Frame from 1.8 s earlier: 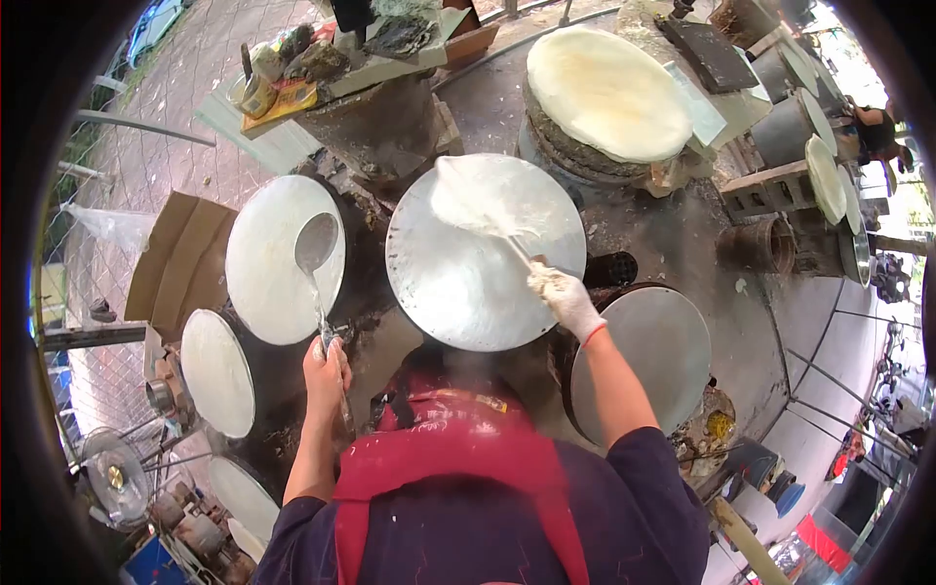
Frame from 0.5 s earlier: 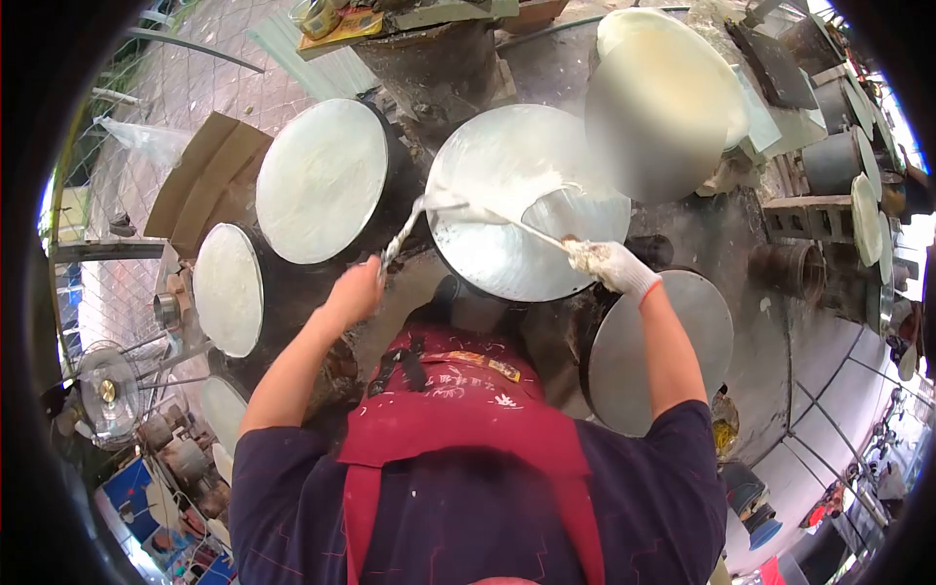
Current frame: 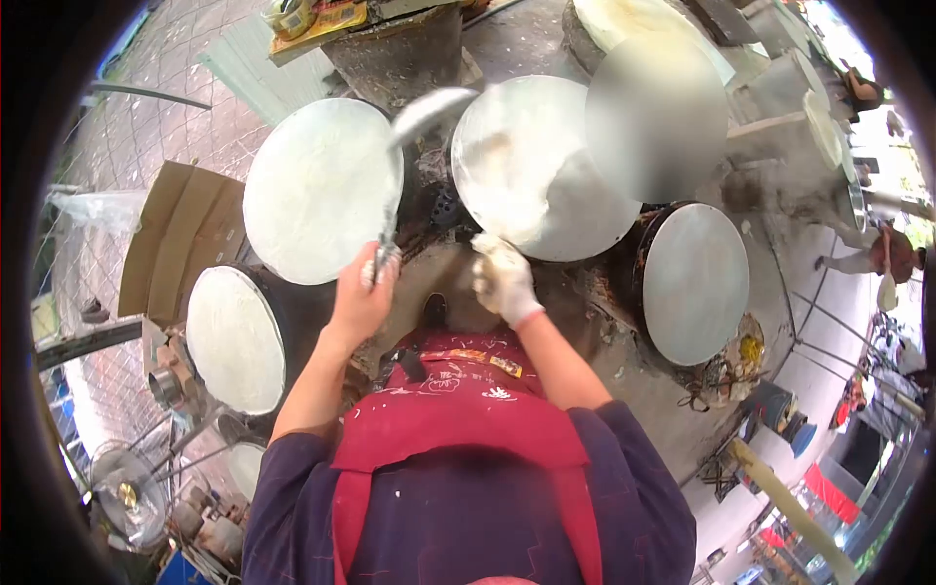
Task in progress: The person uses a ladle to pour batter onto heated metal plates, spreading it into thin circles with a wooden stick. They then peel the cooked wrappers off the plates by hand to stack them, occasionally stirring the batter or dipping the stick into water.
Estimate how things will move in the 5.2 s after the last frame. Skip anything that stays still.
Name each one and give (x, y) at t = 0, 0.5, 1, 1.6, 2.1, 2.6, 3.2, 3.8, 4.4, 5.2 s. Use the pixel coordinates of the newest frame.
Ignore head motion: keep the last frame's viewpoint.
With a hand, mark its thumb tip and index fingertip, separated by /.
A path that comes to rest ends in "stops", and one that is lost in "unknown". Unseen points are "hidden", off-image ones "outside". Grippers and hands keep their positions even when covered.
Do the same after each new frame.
metal ladle: (396, 168) (327, 235) (394, 259) (439, 248) (476, 236) (587, 134) (554, 193) (728, 217) (744, 275) (669, 245)
flat wooden spreading stick: (493, 197) (533, 234) (549, 245) (617, 181) (661, 200) (632, 212) (563, 208) (630, 273) (739, 329) (733, 293)
left hand: (395, 265)/(395, 261) (344, 304)/(350, 305) (422, 328)/(427, 332) (459, 312)/(463, 317) (493, 306)/(493, 314) (586, 148)/(580, 159) (552, 186)/(551, 191) (719, 225)/(705, 242) (733, 299)/(725, 291) (648, 300)/(646, 304)
right hand: (491, 244)/(483, 250) (517, 269)/(514, 277) (578, 291)/(582, 299) (633, 223)/(637, 223) (644, 261)/(644, 246) (640, 281)/(633, 273) (560, 278)/(553, 270) (640, 331)/(638, 317) (715, 365)/(713, 361) (716, 340)/(714, 334)

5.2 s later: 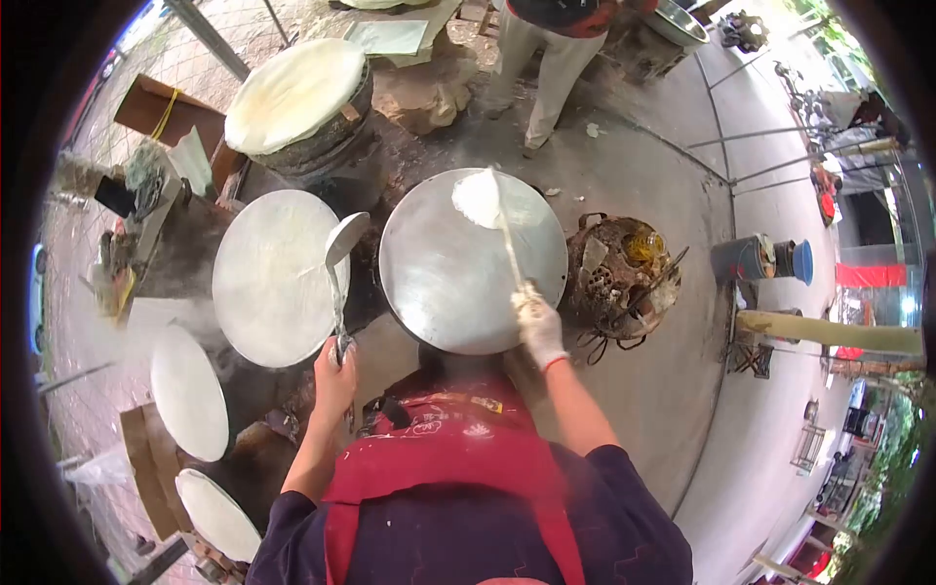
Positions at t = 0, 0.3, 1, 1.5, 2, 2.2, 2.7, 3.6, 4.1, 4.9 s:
metal ladle: (335, 287) (337, 315) (354, 362) (358, 373) (365, 353) (383, 327) (459, 384) (323, 471) (404, 450) (466, 421)
flat wooden spreading stick: (507, 237) (527, 219) (503, 236) (472, 221) (475, 274) (503, 236) (526, 313) (482, 318) (530, 280) (542, 250)
left hand: (351, 348)/(353, 352) (364, 369)/(366, 371) (399, 403)/(402, 405) (399, 409)/(403, 413) (393, 388)/(389, 389) (402, 369)/(393, 372) (460, 431)/(451, 432) (362, 496)/(366, 495) (441, 482)/(445, 481) (503, 456)/(506, 455)
right hand: (523, 299)/(521, 292) (537, 281)/(535, 271) (543, 265)/(535, 251) (538, 244)/(525, 235) (538, 267)/(526, 264) (557, 258)/(542, 250) (575, 323)/(561, 315) (495, 364)/(497, 366) (557, 330)/(559, 334) (586, 284)/(583, 268)

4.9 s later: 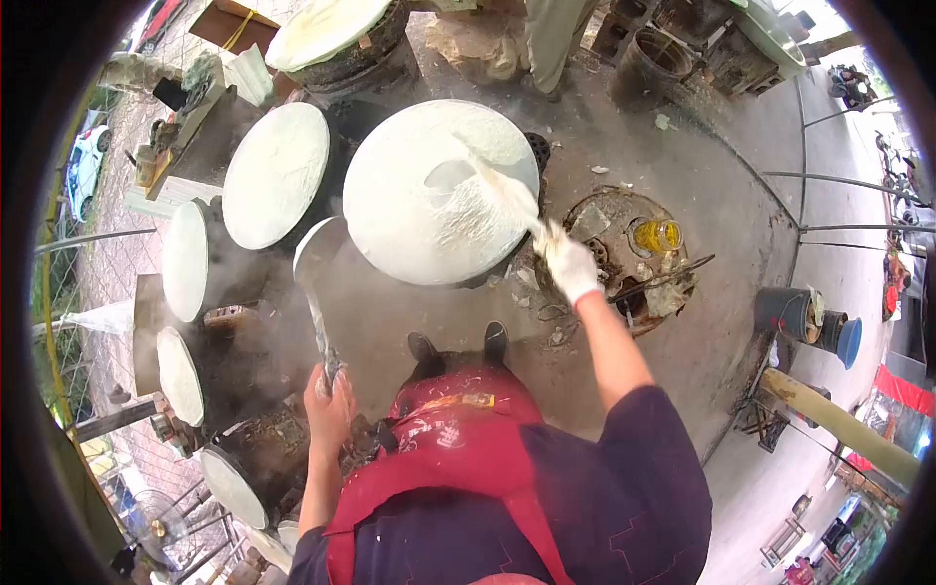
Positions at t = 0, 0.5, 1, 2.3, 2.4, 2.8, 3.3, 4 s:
metal ladle: (316, 319) (313, 318) (323, 300) (387, 275) (375, 283) (330, 345) (332, 386) (390, 421)
flat wooden spreading stick: (502, 190) (521, 201) (489, 242) (416, 272) (423, 281) (435, 317) (396, 283) (289, 332)
thin round wrapper: (180, 376) (180, 376) (180, 376) (180, 376) (180, 376) (180, 376) (180, 376) (298, 250)
left hand: (342, 372)/(345, 374) (338, 371)/(342, 375) (343, 355)/(348, 354) (392, 280)/(394, 282) (377, 290)/(382, 290) (327, 387)/(341, 384) (344, 405)/(355, 402) (395, 439)/(390, 424)
right hand: (543, 240)/(551, 224) (523, 260)/(526, 237) (506, 290)/(506, 273) (442, 330)/(438, 322) (449, 329)/(444, 322) (476, 355)/(475, 342) (450, 296)/(450, 285) (308, 316)/(296, 302)

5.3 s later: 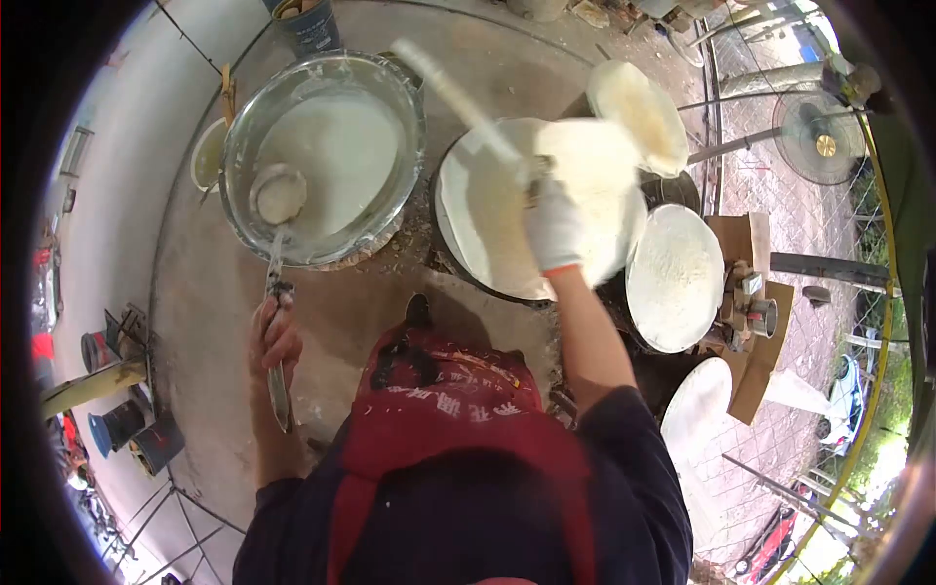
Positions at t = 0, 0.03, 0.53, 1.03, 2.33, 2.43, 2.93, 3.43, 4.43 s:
metal ladle: (275, 266) (267, 266) (238, 289) (268, 274) (329, 189) (317, 184) (269, 187) (272, 247) (212, 170)
flat wooden spreading stick: (461, 107) (437, 116) (412, 173) (433, 157) (696, 138) (664, 134) (328, 163) (304, 210) (244, 129)
thin round wrapper: (588, 190) (568, 195) (504, 181) (549, 166) (638, 113) stops
thin round wrapper: (490, 216) (490, 216) (512, 208) (537, 198) (630, 124) hidden hidden hidden hidden
yellowish wooden-handled stirrer: (208, 190) (208, 190) (208, 190) (208, 190) (208, 190) (208, 190) (208, 190) (208, 190) (186, 155)
left hand: (265, 304)/(283, 303) (257, 308)/(275, 307) (233, 324)/(247, 320) (260, 309)/(276, 303) (310, 222)/(325, 220) (299, 212)/(315, 213) (267, 198)/(276, 203) (218, 220)/(215, 208) (157, 148)/(160, 146)
right hand: (540, 197)/(546, 179) (514, 198)/(521, 183) (442, 218)/(460, 199) (491, 185)/(499, 170) (667, 164)/(680, 163) (667, 159)/(685, 163) (314, 237)/(326, 230) (268, 272)/(274, 272) (200, 183)/(207, 186)

